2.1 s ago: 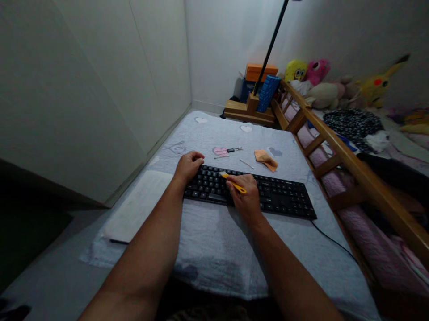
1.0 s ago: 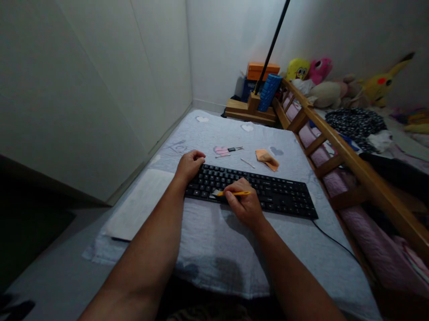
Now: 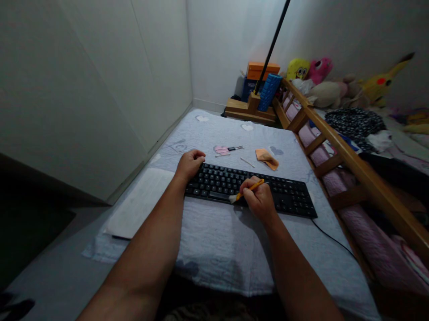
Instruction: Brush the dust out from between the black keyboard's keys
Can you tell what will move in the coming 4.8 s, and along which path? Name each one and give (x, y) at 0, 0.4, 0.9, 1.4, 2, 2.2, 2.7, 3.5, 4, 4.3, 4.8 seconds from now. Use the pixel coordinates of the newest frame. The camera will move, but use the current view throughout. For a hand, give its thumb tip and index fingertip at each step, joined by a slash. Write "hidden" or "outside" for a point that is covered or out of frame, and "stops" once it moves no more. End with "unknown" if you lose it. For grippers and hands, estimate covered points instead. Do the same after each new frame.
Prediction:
small yellow-handled brush: (247, 190) (256, 189) (231, 191) (235, 196) (233, 179) (227, 173) (224, 181) (218, 180) (222, 181) (222, 183) (220, 185)
left hand: (204, 159)/(205, 158) (205, 159)/(205, 158) (204, 159)/(205, 158) (204, 159)/(205, 158) (203, 159)/(203, 157) (202, 159)/(203, 157) (202, 159)/(203, 157) (203, 159)/(203, 157) (203, 159)/(203, 157) (200, 155)/(200, 154) (194, 148)/(193, 150)
right hand: (244, 189)/(241, 196) (252, 187)/(249, 194) (227, 192)/(223, 193) (230, 193)/(227, 199) (229, 178)/(224, 179) (222, 172)/(218, 174) (220, 178)/(217, 183) (214, 179)/(211, 180) (217, 180)/(213, 184) (217, 181)/(214, 187) (216, 183)/(212, 189)

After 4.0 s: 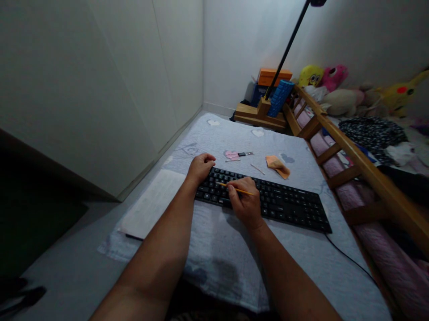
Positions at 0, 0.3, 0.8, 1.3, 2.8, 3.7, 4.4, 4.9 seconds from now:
small yellow-handled brush: (235, 188) (235, 190) (233, 192) (226, 184) (224, 195) (219, 187) (216, 189) (216, 192)
left hand: (215, 164)/(215, 161) (213, 160)/(212, 158) (207, 152)/(206, 154) stops
right hand: (230, 186)/(226, 190) (230, 187)/(227, 193) (229, 190)/(225, 196) (221, 184)/(218, 179) (219, 193)/(215, 199) (214, 187)/(210, 184) (211, 192)/(206, 188) (213, 193)/(207, 191)

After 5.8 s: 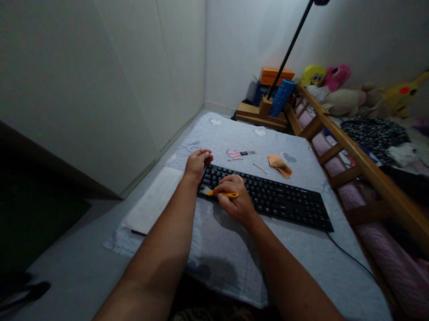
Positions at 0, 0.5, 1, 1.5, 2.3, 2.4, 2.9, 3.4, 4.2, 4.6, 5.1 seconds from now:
small yellow-handled brush: (220, 193) (224, 193) (226, 193) (217, 191) (227, 189) (230, 189) (248, 186) (242, 192) (254, 194) (268, 197) (267, 194)
right hand: (220, 195)/(212, 196) (223, 197)/(216, 198) (227, 193)/(221, 197) (216, 193)/(210, 192) (226, 188)/(222, 191) (228, 188)/(224, 192) (244, 187)/(239, 191) (238, 190)/(233, 194) (252, 193)/(246, 196) (267, 196)/(263, 201) (264, 192)/(259, 195)

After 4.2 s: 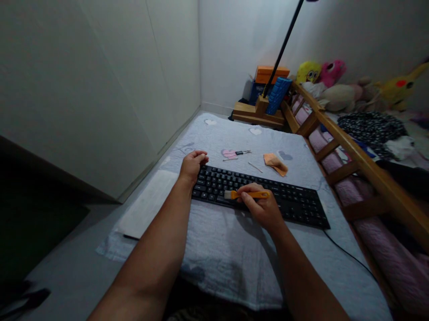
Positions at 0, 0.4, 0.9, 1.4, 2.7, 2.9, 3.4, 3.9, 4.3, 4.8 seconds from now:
small yellow-handled brush: (246, 194) (261, 196) (259, 193) (262, 195) (260, 188) (262, 191) (269, 189) (267, 192) (274, 187) (274, 191)
right hand: (243, 193)/(238, 196) (259, 195)/(255, 201) (256, 191)/(251, 195) (258, 192)/(253, 196) (257, 189)/(252, 189) (259, 192)/(255, 195) (265, 188)/(260, 192) (262, 191)/(258, 196) (270, 186)/(265, 188) (271, 191)/(267, 196)

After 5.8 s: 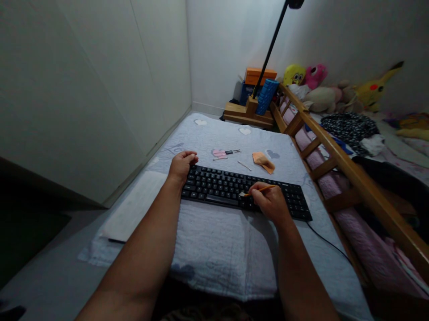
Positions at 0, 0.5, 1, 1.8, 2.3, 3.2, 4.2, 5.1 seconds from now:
small yellow-handled brush: (257, 191) (269, 201) (269, 169) (251, 158) (253, 164) stops
orange cleaning cloth: (263, 162) (263, 162) (263, 162) (263, 162) (263, 157) (283, 156) (251, 185) (247, 193)
left hand: (196, 156)/(195, 155) (197, 156)/(195, 154) (199, 157)/(198, 156) (200, 158)/(199, 157) (201, 157)/(199, 157) (195, 151)/(195, 149) (239, 177)/(232, 177) (239, 186)/(233, 186)
right hand: (254, 191)/(250, 197) (264, 202)/(260, 206) (267, 170)/(265, 169) (254, 159)/(257, 159) (266, 160)/(263, 161) (282, 154)/(283, 157) (244, 194)/(244, 194) (242, 197)/(242, 193)

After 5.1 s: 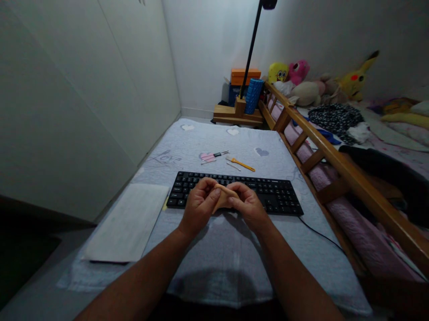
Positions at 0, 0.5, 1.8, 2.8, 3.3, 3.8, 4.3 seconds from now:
orange cleaning cloth: (224, 197) (227, 205) (237, 192) (246, 183) (249, 185) (246, 186) (261, 182)
left hand: (222, 189)/(217, 190) (223, 191)/(219, 190) (227, 198)/(233, 199) (179, 168)/(180, 165) (179, 170)/(179, 167) (181, 173)/(182, 168) (184, 174)/(185, 168)
right hand: (226, 200)/(228, 196) (229, 202)/(228, 200) (232, 190)/(229, 189) (246, 184)/(244, 186) (251, 186)/(246, 183) (249, 186)/(244, 188) (263, 183)/(258, 184)

